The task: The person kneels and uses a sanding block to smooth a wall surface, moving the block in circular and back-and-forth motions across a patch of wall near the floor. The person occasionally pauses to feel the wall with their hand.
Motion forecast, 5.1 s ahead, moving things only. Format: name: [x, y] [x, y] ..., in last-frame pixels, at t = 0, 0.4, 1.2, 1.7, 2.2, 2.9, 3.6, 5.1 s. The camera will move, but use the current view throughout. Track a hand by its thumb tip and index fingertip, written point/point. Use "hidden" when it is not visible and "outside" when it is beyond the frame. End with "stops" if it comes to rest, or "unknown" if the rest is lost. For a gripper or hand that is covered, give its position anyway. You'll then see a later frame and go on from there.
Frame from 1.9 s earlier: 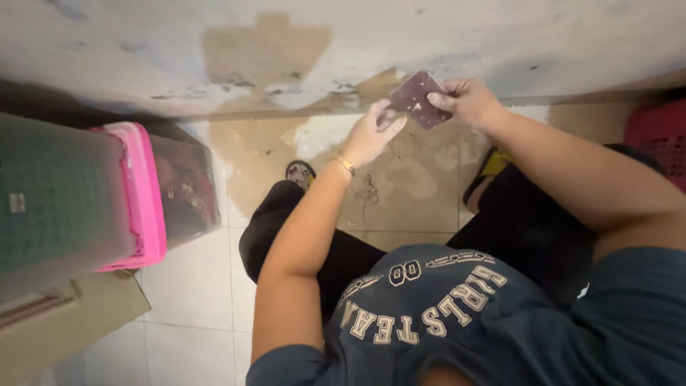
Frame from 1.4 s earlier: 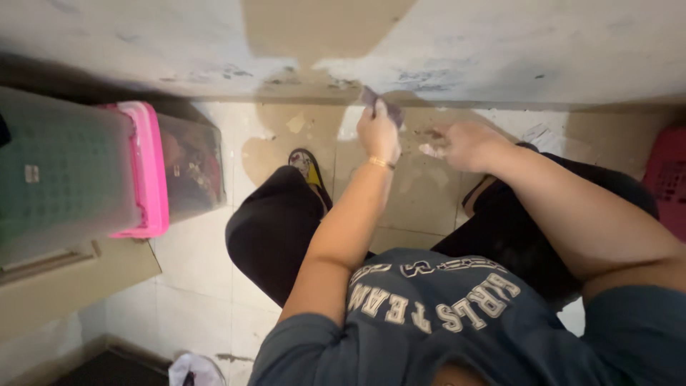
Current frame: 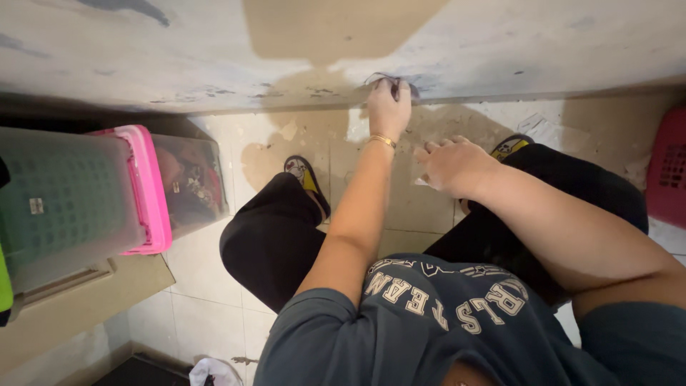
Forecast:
maroon sandpaper with white backing: [394, 86] [394, 91] [436, 82] [423, 81] [402, 82] [382, 83] [412, 73] [442, 75]
left hand: [404, 84]/[397, 87] [395, 82]/[390, 89] [431, 92]/[432, 84] [424, 97]/[425, 84] [407, 98]/[406, 86] [391, 97]/[392, 87] [414, 93]/[412, 86] [443, 88]/[443, 80]
right hand: [420, 183]/[419, 154] [422, 183]/[419, 153] [430, 179]/[437, 165] [432, 169]/[436, 155] [431, 170]/[433, 157] [437, 165]/[434, 155] [439, 166]/[434, 154] [451, 162]/[441, 158]

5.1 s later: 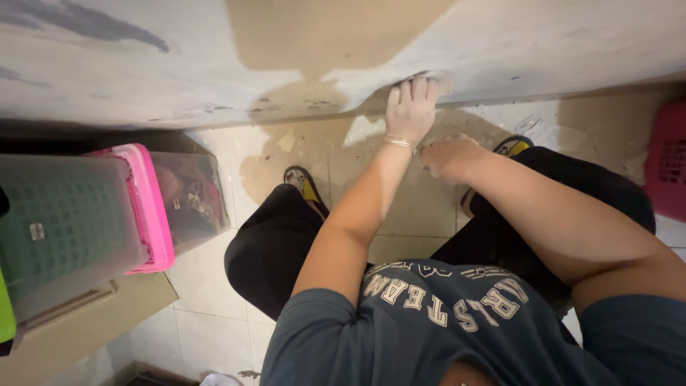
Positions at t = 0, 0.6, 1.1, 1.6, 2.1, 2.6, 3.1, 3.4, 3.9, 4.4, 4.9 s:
maroon sandpaper with white backing: [424, 80] [426, 70] [444, 73] [440, 75] [421, 85] [414, 90] [403, 95] [426, 73] [416, 73] [376, 107] [356, 125]
left hand: [427, 93]/[426, 85] [435, 83]/[434, 78] [440, 83]/[446, 77] [430, 83]/[437, 78] [426, 91]/[431, 82] [419, 99]/[425, 88] [409, 104]/[419, 89] [419, 87]/[425, 78] [416, 95]/[422, 83] [371, 105]/[373, 94] [347, 122]/[345, 116]
right hand: [438, 166]/[428, 162] [439, 167]/[433, 164] [435, 169]/[437, 166] [448, 147]/[447, 146] [451, 152]/[451, 152] [445, 136]/[442, 123] [449, 139]/[443, 133] [449, 141]/[448, 136] [448, 151]/[450, 148] [427, 125]/[430, 109] [378, 129]/[360, 122]

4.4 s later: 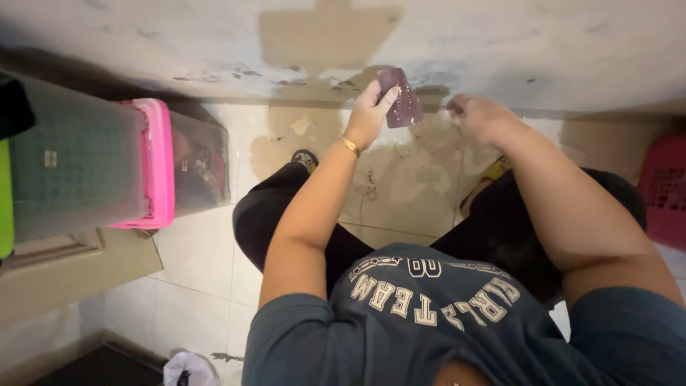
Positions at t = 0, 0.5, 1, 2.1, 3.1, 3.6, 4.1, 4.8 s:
maroon sandpaper with white backing: [400, 98] [380, 109] [461, 75] [386, 76] [348, 104] [339, 103] [342, 101] [341, 84]
left hand: [395, 95]/[398, 86] [372, 105]/[370, 101] [373, 149]/[366, 142] [375, 149]/[374, 143] [372, 168]/[372, 166] [356, 156]/[349, 153] [344, 147]/[336, 146] [338, 152]/[328, 139]
right hand: [446, 121]/[451, 109] [401, 113]/[384, 106] [474, 95]/[457, 79] [409, 100]/[388, 83] [376, 117]/[352, 107] [362, 118]/[338, 107] [357, 115]/[337, 104] [365, 105]/[346, 89]

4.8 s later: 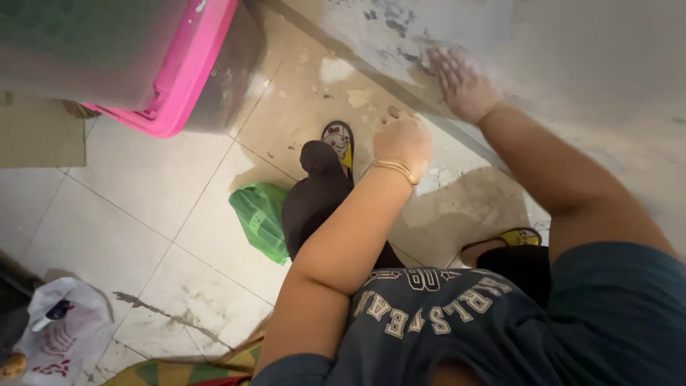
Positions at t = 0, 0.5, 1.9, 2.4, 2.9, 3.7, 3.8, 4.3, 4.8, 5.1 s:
maroon sandpaper with white backing: [442, 61] [470, 57] [542, 110] [523, 140] [494, 74] [498, 163] [500, 164] [592, 183] [551, 132] [557, 139]
left hand: [417, 139]/[408, 119] [421, 131]/[410, 112] [447, 152]/[433, 139] [447, 157]/[436, 142] [432, 141]/[419, 135] [433, 156]/[424, 150] [439, 158]/[426, 148] [447, 159]/[438, 139] [447, 162]/[446, 130] [448, 164]/[446, 132]
right hand: [454, 96]/[443, 69] [474, 92]/[464, 60] [554, 132]/[536, 105] [527, 165]/[515, 135] [493, 110]/[489, 83] [491, 171]/[486, 151] [494, 178]/[486, 161] [593, 187]/[589, 184] [560, 128]/[560, 120] [572, 141]/[583, 137]

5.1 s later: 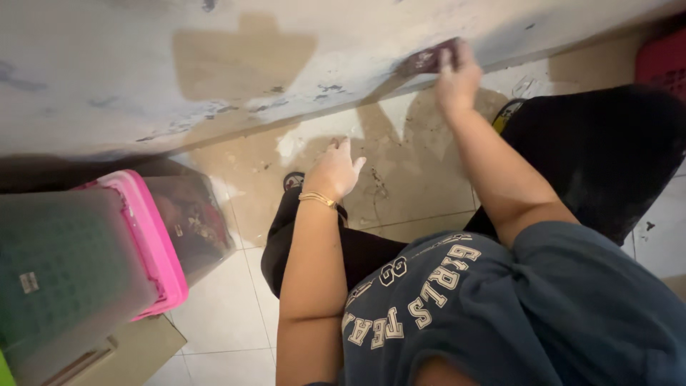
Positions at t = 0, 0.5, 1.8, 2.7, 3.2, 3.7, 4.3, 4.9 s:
maroon sandpaper with white backing: [434, 58] [455, 52] outside [531, 36] [550, 17] outside outside outside
left hand: [363, 158]/[344, 136] [364, 159]/[347, 135] [382, 140]/[389, 109] [379, 140]/[387, 110] [375, 139]/[380, 110] [371, 134]/[373, 104] stops
right hand: [444, 50]/[452, 38] [463, 44]/[464, 35] [551, 20]/outside [513, 51]/[543, 22] [528, 33]/[559, 3] [539, 29]/outside [509, 12]/outside outside

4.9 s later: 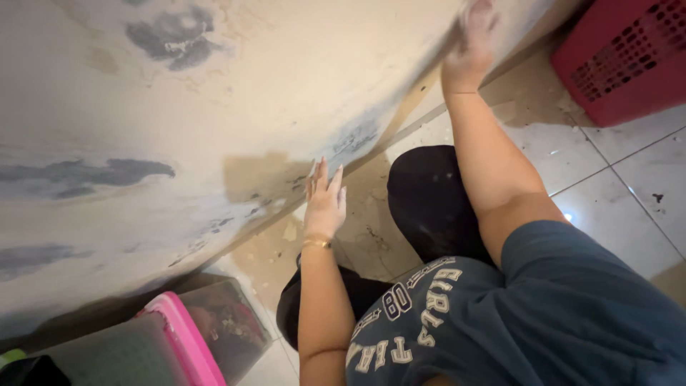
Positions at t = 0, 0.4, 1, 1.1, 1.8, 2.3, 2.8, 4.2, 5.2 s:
maroon sandpaper with white backing: [472, 21] [448, 15] [516, 20] [502, 15] outside outside [500, 10] [454, 2] outside
left hand: [343, 191]/[339, 168] [342, 191]/[337, 169] [343, 188]/[337, 164] [339, 189]/[332, 163] [321, 165]/[293, 145] [300, 103]/[276, 73] [296, 59]/[274, 25] [299, 60]/[284, 22] [302, 55]/[285, 16]
right hand: [455, 36]/[461, 4] [446, 39]/[445, 6] [503, 26]/outside [490, 29]/outside [479, 22]/outside outside [481, 26]/outside [456, 35]/outside [461, 25]/outside

